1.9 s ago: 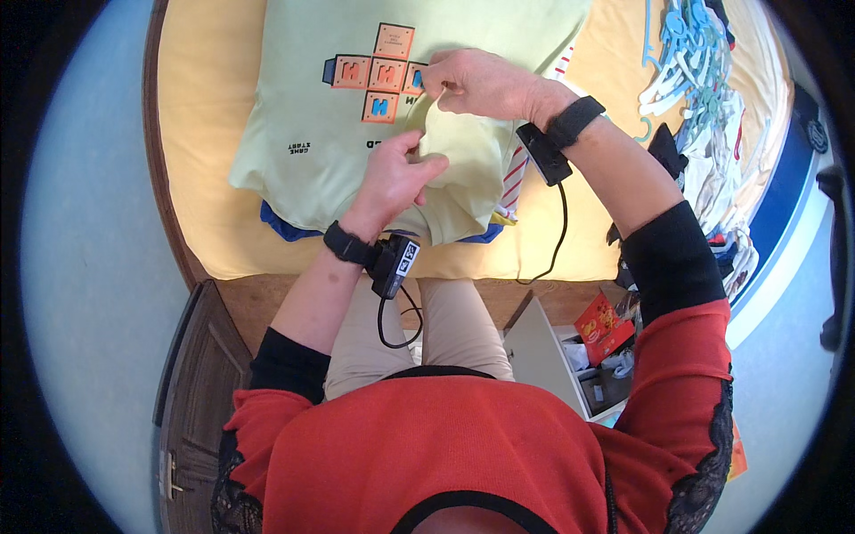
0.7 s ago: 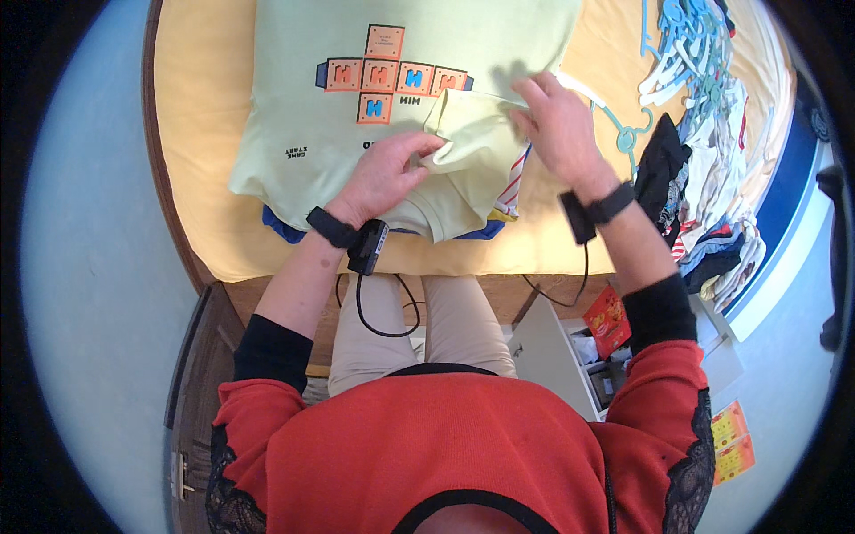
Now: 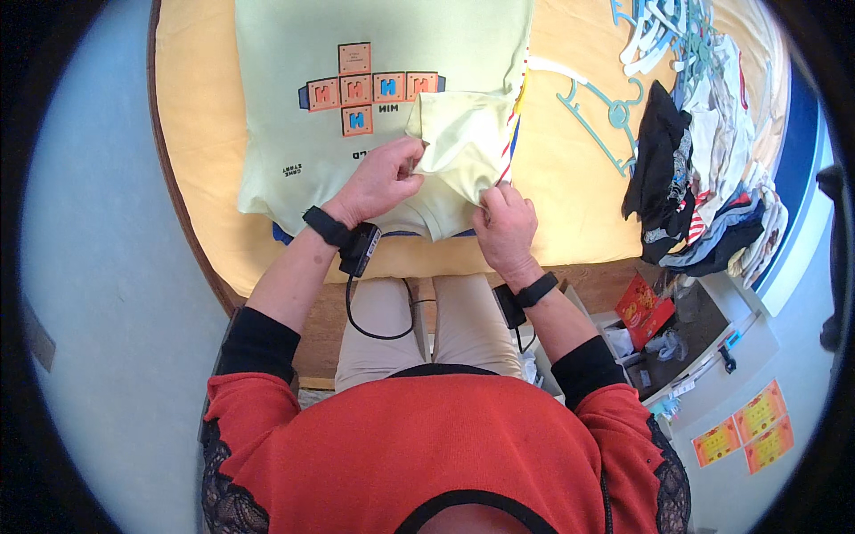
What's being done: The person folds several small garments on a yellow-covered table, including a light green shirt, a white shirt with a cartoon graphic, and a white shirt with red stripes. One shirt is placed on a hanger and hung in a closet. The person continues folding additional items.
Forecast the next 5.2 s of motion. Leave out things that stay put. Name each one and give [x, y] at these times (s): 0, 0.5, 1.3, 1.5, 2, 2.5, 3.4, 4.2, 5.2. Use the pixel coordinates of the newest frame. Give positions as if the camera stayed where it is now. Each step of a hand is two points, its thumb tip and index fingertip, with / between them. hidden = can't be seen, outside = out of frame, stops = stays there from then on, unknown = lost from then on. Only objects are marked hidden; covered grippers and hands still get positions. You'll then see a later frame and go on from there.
light green T-shirt with orange block print: [374, 96] [376, 96] [375, 96] [379, 94] [377, 93] [360, 87] [362, 81] [370, 70] [371, 71]
left hand: [419, 179]/[415, 170] [415, 181]/[403, 171] [411, 180]/[408, 176] [410, 181]/[405, 180] [401, 181]/[391, 171] [244, 211]/[263, 213] [244, 193]/[255, 180] [230, 178]/[238, 165] [209, 194]/[209, 177]
right hand: [483, 208]/[485, 205] [498, 219]/[501, 211] [436, 122]/[415, 113] [433, 107]/[415, 99] [432, 102]/[413, 83] [336, 195]/[308, 181] [330, 204]/[289, 186] [332, 209]/[298, 193] [332, 209]/[300, 192]

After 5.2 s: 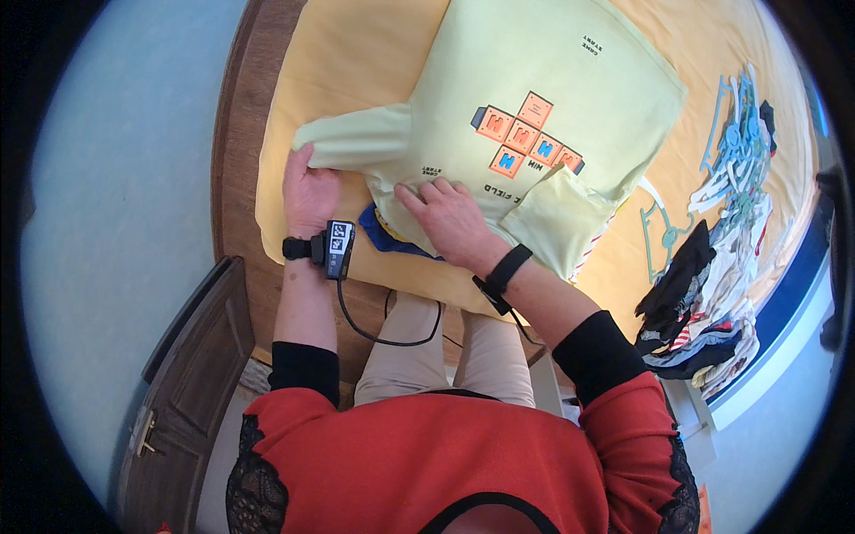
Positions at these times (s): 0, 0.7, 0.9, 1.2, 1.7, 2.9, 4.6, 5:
light green T-shirt with orange block print: [532, 123] [533, 124] [536, 122] [539, 121] [544, 128] [540, 117] [597, 146] [597, 146]
white tie-dye T-shirt with green collar: [735, 260] [735, 260] [735, 260] [735, 260] [735, 260] [735, 260] [678, 320] [655, 315]
white shirt with red collar: hidden hidden hidden hidden hidden [767, 273] [767, 273] [728, 282]
left hand: [311, 143]/[316, 124] [397, 208]/[395, 186] [393, 209]/[394, 190] [390, 214]/[396, 203] [377, 211]/[389, 197] [400, 199]/[442, 175] [677, 312]/[675, 301] [636, 320]/[633, 308]
right hand: [428, 220]/[405, 190] [461, 235]/[449, 211] [474, 158]/[478, 136] [453, 134]/[463, 114] [478, 144]/[477, 131] [441, 237]/[440, 215] [646, 369]/[644, 363] [696, 307]/[709, 290]

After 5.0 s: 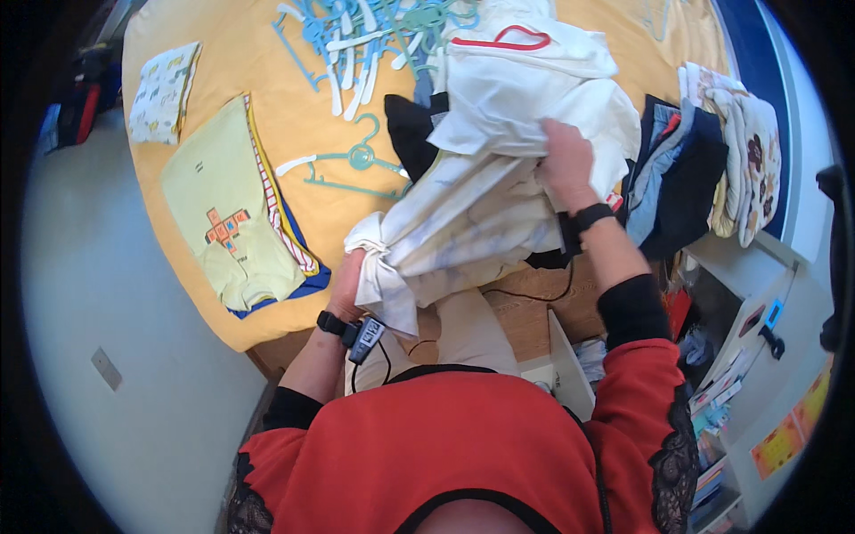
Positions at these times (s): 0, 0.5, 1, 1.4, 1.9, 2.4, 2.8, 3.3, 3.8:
white tie-dye T-shirt with green collar: [461, 220] [459, 198] [425, 198] [434, 216] [432, 334] [364, 383] [306, 440] [326, 454] [320, 425]
white shirt with red collar: [521, 87] [627, 88] [629, 100] stops
left hand: [380, 256]/[383, 245] [332, 247]/[339, 248] [268, 238]/[283, 223] [274, 261]/[272, 253] [229, 337]/[237, 336] [195, 424]/[195, 418] [177, 459]/[176, 457] [196, 481]/[194, 477] [195, 468]/[194, 462]
right hand: [552, 153]/[542, 119] [615, 130]/[611, 103] [526, 135]/[530, 128] [643, 174]/[645, 169] [597, 437]/[589, 422] [516, 510]/[516, 495] [436, 517]/[443, 510] [441, 506]/[440, 501] [470, 510]/[475, 505]

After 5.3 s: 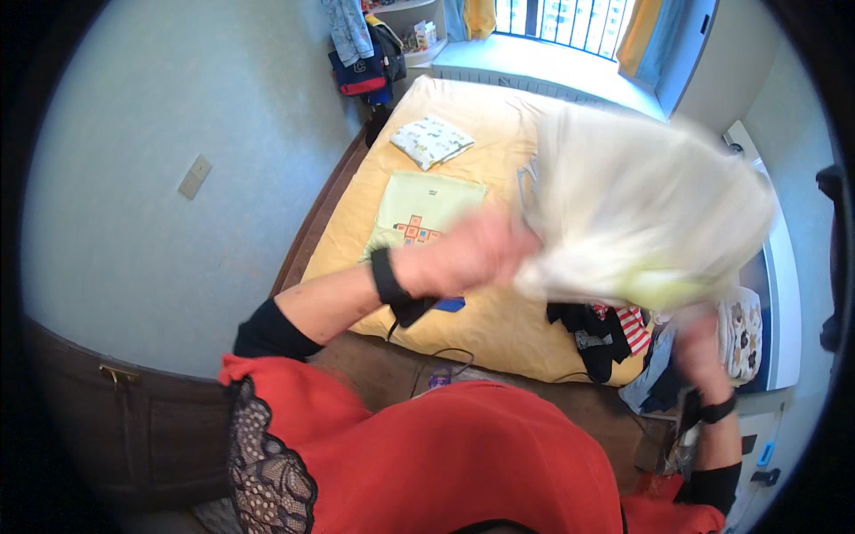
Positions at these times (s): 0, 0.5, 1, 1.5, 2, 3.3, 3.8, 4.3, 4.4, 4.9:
white tie-dye T-shirt with green collar: [641, 207] [537, 333] [442, 210] [409, 114] [416, 181] [424, 232] [424, 232] [425, 229] [425, 226] [425, 218]
left hand: [500, 265]/[492, 272] [412, 270]/[418, 270] [343, 135]/[347, 137] [335, 86]/[335, 86] [339, 204]/[340, 203] [339, 264]/[343, 263] [363, 216]/[365, 214] [384, 189]/[382, 191] [384, 188]/[382, 189] [383, 180]/[388, 176]
right hand: [682, 343]/[681, 345] [674, 340]/[664, 327] [586, 176]/[596, 182] [542, 103]/[544, 101] [495, 227]/[492, 222] [473, 299]/[471, 297] [485, 225]/[489, 228] [481, 200]/[487, 199] [473, 202]/[477, 199] [479, 199]/[479, 195]

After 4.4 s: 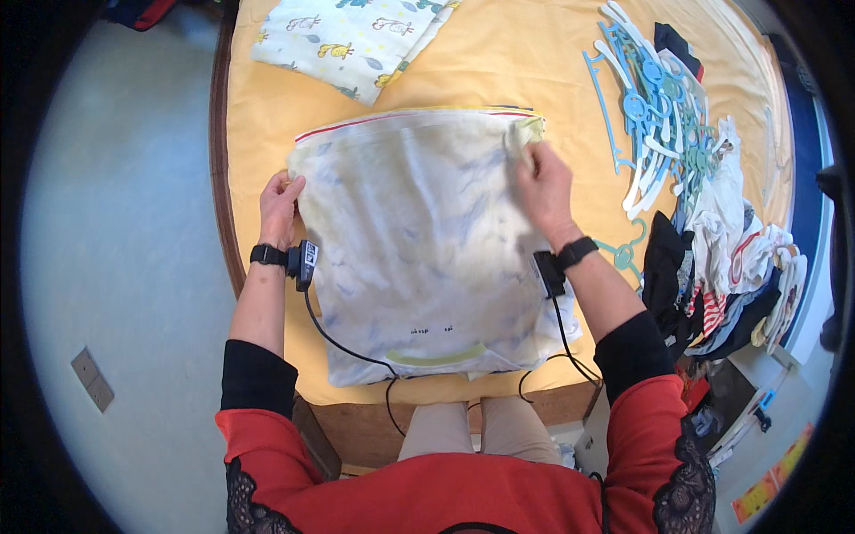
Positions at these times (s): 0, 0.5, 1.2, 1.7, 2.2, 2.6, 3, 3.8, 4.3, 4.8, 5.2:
white tie-dye T-shirt with green collar: [427, 243] [426, 242] [430, 245] [431, 258] [435, 262] [431, 253] [430, 244] [429, 238] [425, 252] [432, 247] [430, 245]
left hand: [301, 174]/[298, 177] [291, 186]/[296, 162] [307, 169]/[311, 149] [337, 212]/[344, 197] [341, 188]/[353, 161] [312, 166]/[307, 149] [298, 152]/[296, 147] [288, 145]/[285, 140] [292, 239]/[261, 206] [319, 325]/[317, 323] [303, 324]/[305, 323]
right hand: [517, 165]/[524, 154] [529, 156]/[520, 134] [544, 153]/[537, 135] [528, 201]/[508, 189] [523, 140]/[504, 123] [538, 141]/[535, 132] [552, 134]/[551, 131] [543, 128]/[545, 132] [520, 270]/[508, 253] [571, 338]/[571, 326] [578, 317]/[578, 313]

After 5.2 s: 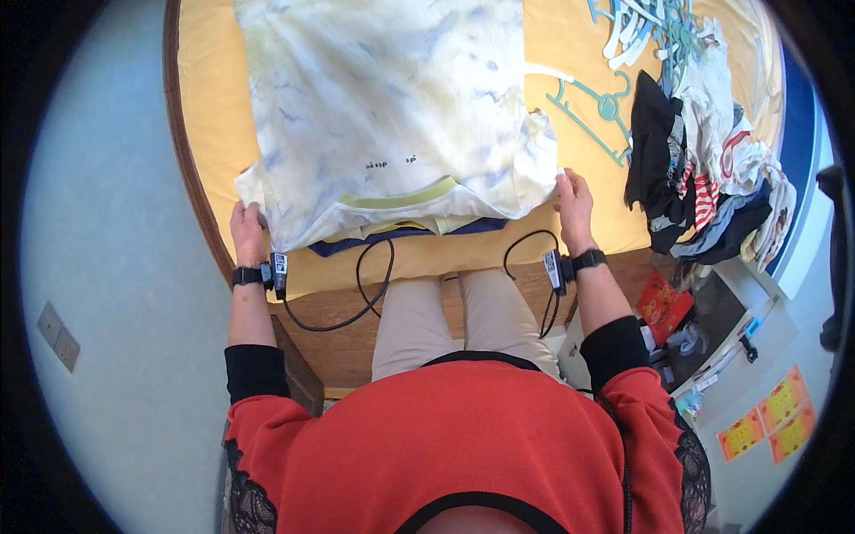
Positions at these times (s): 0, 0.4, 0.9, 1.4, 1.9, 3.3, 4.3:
left hand: [254, 205]/[257, 205] [220, 205]/[212, 203] [307, 181]/[310, 141] [378, 206]/[391, 170] [324, 233]/[320, 206] [339, 235]/[345, 215] [326, 240]/[320, 227]
right hand: [562, 176]/[561, 174] [554, 164]/[540, 165] [552, 176]/[559, 174] [476, 188]/[471, 174] [479, 137]/[466, 120] [422, 254]/[399, 236] [382, 193]/[378, 188]

